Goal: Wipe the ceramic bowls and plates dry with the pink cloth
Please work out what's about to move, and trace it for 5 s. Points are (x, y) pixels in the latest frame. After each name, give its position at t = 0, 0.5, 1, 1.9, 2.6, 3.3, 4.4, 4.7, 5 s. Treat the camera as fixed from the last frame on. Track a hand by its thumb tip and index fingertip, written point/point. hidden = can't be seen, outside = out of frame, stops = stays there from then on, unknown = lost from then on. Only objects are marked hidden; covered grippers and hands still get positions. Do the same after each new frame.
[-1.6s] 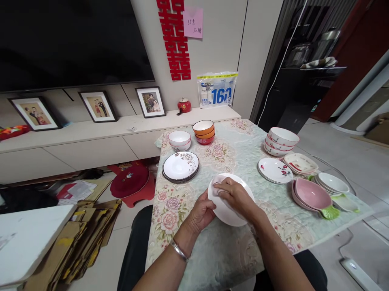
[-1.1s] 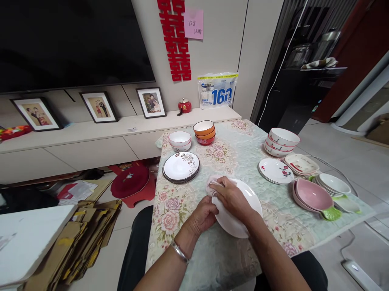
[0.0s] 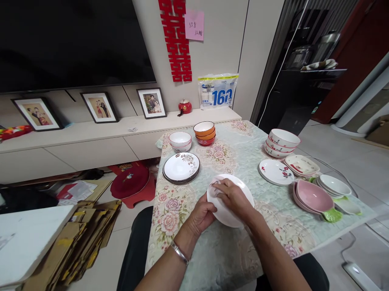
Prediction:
plain white plate: (230, 200) (234, 205) (224, 193) (234, 205) (227, 196) (231, 202) (228, 194) (226, 192) (223, 191)
pale pink cloth: (215, 188) (211, 189) (242, 187) (214, 191) (241, 188) (231, 183) (234, 183) (213, 191) (232, 181)
left hand: (216, 212)/(221, 190) (218, 216)/(223, 197) (216, 204)/(215, 182) (218, 216)/(223, 196) (216, 205)/(216, 182) (217, 213)/(222, 188) (209, 185)/(221, 183) (208, 185)/(218, 181) (207, 184)/(210, 179)
right hand: (222, 191)/(213, 185) (217, 193)/(208, 185) (241, 181)/(239, 177) (221, 194)/(211, 187) (244, 183)/(240, 179) (234, 185)/(228, 180) (235, 188)/(228, 185) (215, 198)/(210, 199) (231, 186)/(227, 185)

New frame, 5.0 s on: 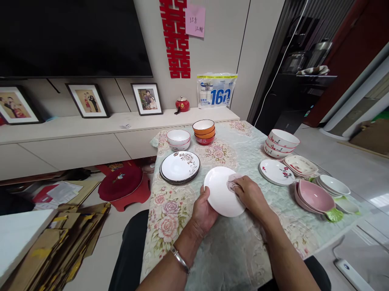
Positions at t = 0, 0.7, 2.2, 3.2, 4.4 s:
plain white plate: (226, 192) (220, 187) (229, 195) (234, 209) (228, 198)
pale pink cloth: (234, 182) (218, 185) (254, 172) (220, 180) (238, 178)
left hand: (209, 185)/(211, 179) (203, 182)/(215, 176) (219, 193)/(219, 181) (227, 204)/(227, 189) (224, 201)/(219, 181)
right hand: (233, 187)/(229, 186) (217, 210)/(209, 193) (249, 173)/(250, 167) (224, 187)/(218, 183) (242, 180)/(238, 180)

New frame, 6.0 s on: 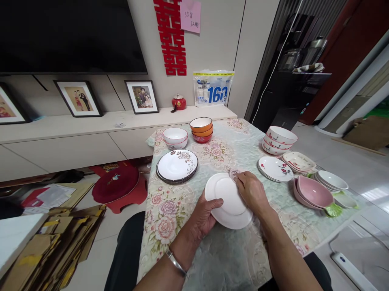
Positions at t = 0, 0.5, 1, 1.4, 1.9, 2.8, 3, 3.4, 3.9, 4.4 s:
plain white plate: (229, 201) (235, 213) (236, 214) (229, 201) (232, 205) (230, 204) (233, 210) (235, 212) (236, 212) (232, 208)
pale pink cloth: (235, 175) (223, 178) (211, 190) (233, 176) (231, 176) (237, 176) (215, 184) (231, 176) (228, 179) (221, 178)
left hand: (226, 203)/(219, 180) (229, 212)/(228, 189) (229, 211)/(227, 192) (225, 201)/(220, 181) (226, 207)/(223, 183) (227, 204)/(222, 183) (230, 210)/(228, 190) (229, 212)/(227, 188) (228, 207)/(226, 187) (227, 207)/(223, 186)
right hand: (236, 179)/(232, 179) (227, 183)/(223, 184) (218, 194)/(212, 195) (234, 180)/(230, 178) (233, 181)/(228, 180) (239, 178)/(237, 182) (224, 187)/(218, 186) (233, 179)/(229, 180) (230, 182)/(228, 185) (225, 186)/(219, 184)

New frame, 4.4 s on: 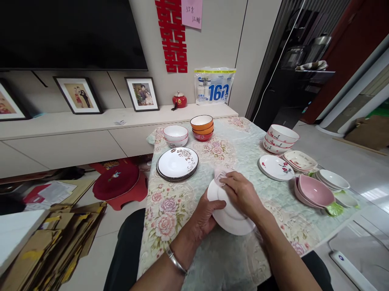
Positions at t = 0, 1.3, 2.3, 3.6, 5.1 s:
plain white plate: (232, 205) (235, 210) (234, 209) (227, 199) (228, 198)
pale pink cloth: (221, 176) (221, 176) (230, 175) stops
left hand: (228, 205)/(224, 184) (230, 209)/(228, 188) (229, 206)/(226, 185) (224, 199)/(216, 178) (223, 197)/(216, 178)
right hand: (226, 184)/(219, 182) (226, 183)/(221, 184) (231, 182)/(225, 182) (239, 178)/(238, 181) (233, 180)/(230, 180)

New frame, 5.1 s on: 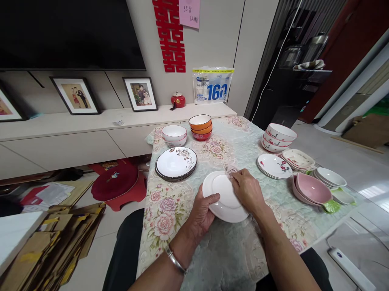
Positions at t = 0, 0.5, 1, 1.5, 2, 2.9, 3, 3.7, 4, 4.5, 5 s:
plain white plate: (226, 196) (231, 202) (232, 200) (232, 203) (228, 197) (234, 207) (233, 208) (230, 200) stops
pale pink cloth: (231, 173) (232, 173) (228, 174) (216, 179) (232, 175) (209, 187) (216, 178) (233, 173) (224, 185) (223, 186) (217, 182)
left hand: (222, 195)/(215, 177) (224, 202)/(219, 179) (224, 199)/(218, 179) (228, 206)/(224, 183) (224, 196)/(215, 177) (228, 208)/(225, 191) (227, 205)/(224, 186) (224, 203)/(218, 177) (216, 187)/(219, 177) (210, 182)/(224, 181) (226, 203)/(219, 177)
right hand: (231, 179)/(229, 179) (236, 177)/(231, 171) (232, 180)/(228, 176) (222, 187)/(214, 181) (235, 177)/(232, 173) (216, 192)/(207, 188) (222, 185)/(216, 181) (233, 180)/(230, 176) (227, 194)/(223, 192) (224, 196)/(220, 195) (219, 187)/(212, 183)

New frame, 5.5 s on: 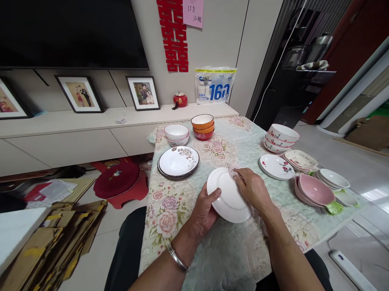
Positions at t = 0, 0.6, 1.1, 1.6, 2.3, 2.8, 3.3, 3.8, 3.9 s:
plain white plate: (230, 196) (237, 203) (239, 207) (231, 197) (236, 202) stops
pale pink cloth: (235, 173) (216, 184) (217, 183) (236, 173) (232, 172) (228, 174) (222, 175) (228, 171) (217, 178)
left hand: (224, 192)/(217, 175) (234, 204)/(231, 188) (232, 205)/(230, 185) (229, 197)/(220, 176) (232, 205)/(225, 178) (231, 203)/(224, 178) (231, 204)/(222, 178) (229, 204)/(221, 177) (230, 204)/(223, 180)
right hand: (238, 175)/(234, 172) (219, 190)/(212, 191) (221, 186)/(215, 185) (239, 174)/(237, 175) (235, 175)/(231, 172) (231, 179)/(226, 175) (225, 182)/(218, 177) (230, 179)/(224, 174) (223, 186)/(215, 182)

